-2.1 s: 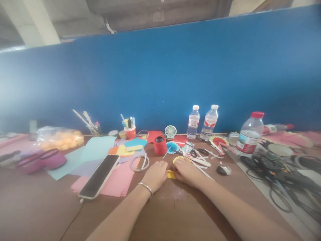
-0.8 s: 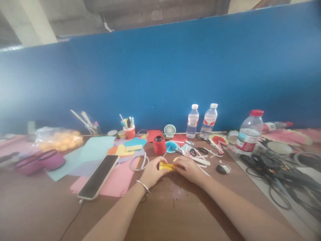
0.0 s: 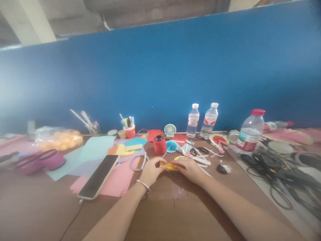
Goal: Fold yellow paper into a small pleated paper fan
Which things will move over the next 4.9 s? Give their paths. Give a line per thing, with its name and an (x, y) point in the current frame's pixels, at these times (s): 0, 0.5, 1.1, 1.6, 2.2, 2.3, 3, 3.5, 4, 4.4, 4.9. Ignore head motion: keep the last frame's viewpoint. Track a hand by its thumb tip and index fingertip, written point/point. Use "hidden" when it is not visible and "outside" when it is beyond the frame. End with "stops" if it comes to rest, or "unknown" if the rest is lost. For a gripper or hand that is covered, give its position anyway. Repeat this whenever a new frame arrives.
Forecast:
yellow pleated paper: (170, 166) (170, 167) (170, 174) (170, 173) (171, 173) (171, 173) (172, 173) (170, 161) (172, 162) (172, 166) (172, 167)
left hand: (167, 166)/(167, 165) (166, 170)/(166, 170) (163, 171)/(164, 172) (162, 171)/(163, 171) (161, 172)/(162, 177) (163, 173)/(165, 175) (165, 174)/(168, 175) (170, 165)/(168, 163) (172, 167)/(172, 164) (173, 168)/(174, 169) (172, 169)/(173, 170)
right hand: (176, 166)/(170, 163) (176, 167)/(173, 165) (176, 172)/(173, 170) (178, 170)/(177, 173) (180, 173)/(181, 176) (179, 172)/(180, 175) (176, 173)/(175, 174) (174, 161)/(175, 161) (173, 164)/(174, 166) (172, 166)/(172, 165) (176, 161)/(173, 158)

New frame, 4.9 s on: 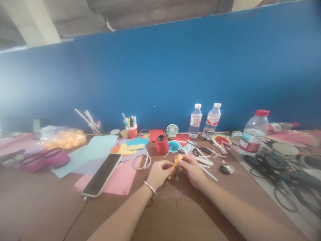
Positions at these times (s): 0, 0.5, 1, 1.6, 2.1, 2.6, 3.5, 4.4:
left hand: (174, 169)/(176, 170) (172, 168)/(173, 169) (174, 168)/(176, 170) (173, 172)/(176, 177) (172, 165)/(175, 167) (175, 170)/(174, 170) (176, 175)/(176, 167) (173, 170)/(170, 169)
right hand: (179, 161)/(176, 158) (178, 163)/(178, 160) (177, 164)/(180, 166) (181, 158)/(180, 161) (182, 156)/(182, 160) stops

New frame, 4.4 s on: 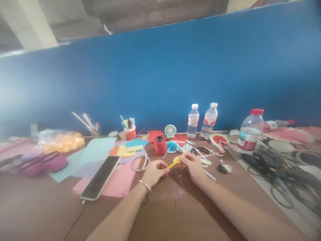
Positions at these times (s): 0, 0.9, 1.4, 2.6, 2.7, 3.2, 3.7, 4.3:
yellow pleated paper: (173, 165) (172, 165) (171, 163) (168, 169) (163, 163) (161, 160) (166, 165) (169, 165)
left hand: (171, 170)/(169, 170) (163, 164)/(166, 163) (168, 166)/(166, 156) (169, 166)/(168, 167) (164, 161)/(165, 163) (161, 157)/(161, 157) (168, 168)/(168, 165) (170, 166)/(171, 169)
right hand: (181, 156)/(182, 160) (176, 170)/(174, 156) (179, 164)/(177, 165) (180, 167)/(177, 169) (193, 156)/(189, 156) (197, 152)/(194, 153) (175, 167)/(174, 165) (172, 168)/(174, 159)

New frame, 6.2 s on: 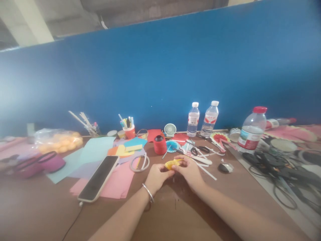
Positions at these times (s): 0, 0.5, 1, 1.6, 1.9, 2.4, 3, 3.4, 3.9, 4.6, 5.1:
yellow pleated paper: (173, 164) (173, 174) (173, 184) (172, 171) (174, 169) (174, 168) (174, 166) (173, 169) (172, 165) (167, 162) (164, 161)
left hand: (174, 172)/(174, 173) (176, 184)/(175, 185) (173, 195)/(174, 192) (170, 174)/(172, 173) (172, 171)/(174, 171) (173, 170)/(173, 169) (171, 170)/(169, 169) (171, 171)/(171, 171) (172, 171)/(169, 169) (167, 163)/(167, 161) (165, 160)/(163, 159)
right hand: (173, 166)/(175, 159) (172, 181)/(168, 167) (175, 196)/(167, 182) (174, 173)/(173, 171) (174, 171)/(174, 169) (175, 169)/(175, 168) (176, 169)/(177, 168) (175, 170)/(175, 170) (175, 167)/(174, 157) (177, 166)/(173, 158) (177, 166)/(176, 166)

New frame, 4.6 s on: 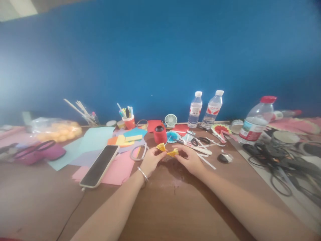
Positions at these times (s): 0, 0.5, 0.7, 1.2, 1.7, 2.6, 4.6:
yellow pleated paper: (167, 151) (165, 151) (164, 152) (165, 154) (163, 160) stops
left hand: (167, 152)/(167, 151) (164, 150)/(163, 149) (162, 148)/(160, 148) (159, 147)/(159, 149) (150, 147)/(150, 143) (151, 147)/(157, 137) unknown
right hand: (177, 156)/(173, 148) (177, 155)/(175, 155) (176, 155)/(175, 155) (175, 157)/(170, 155) (168, 136)/(167, 138) (169, 137)/(170, 139) (232, 170)/(234, 177)

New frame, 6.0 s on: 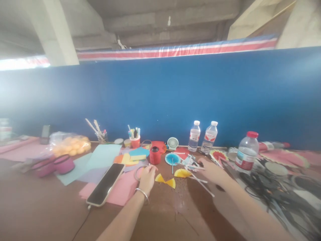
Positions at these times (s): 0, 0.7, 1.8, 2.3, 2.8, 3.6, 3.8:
white-handled scissors: (198, 168) (202, 166) (167, 160) (165, 162) (180, 160) (198, 170) (198, 170)
left hand: (155, 168)/(157, 171) (153, 168)/(156, 172) (151, 170)/(155, 174) (149, 165)/(152, 171) (151, 162)/(154, 169) (165, 175)/(167, 182) (160, 172)/(162, 177)
right hand: (198, 167)/(199, 165) (205, 165)/(207, 169) (168, 162)/(168, 162) (169, 166)/(167, 165) (182, 161)/(182, 162) (177, 171)/(180, 180) (198, 164)/(201, 171)

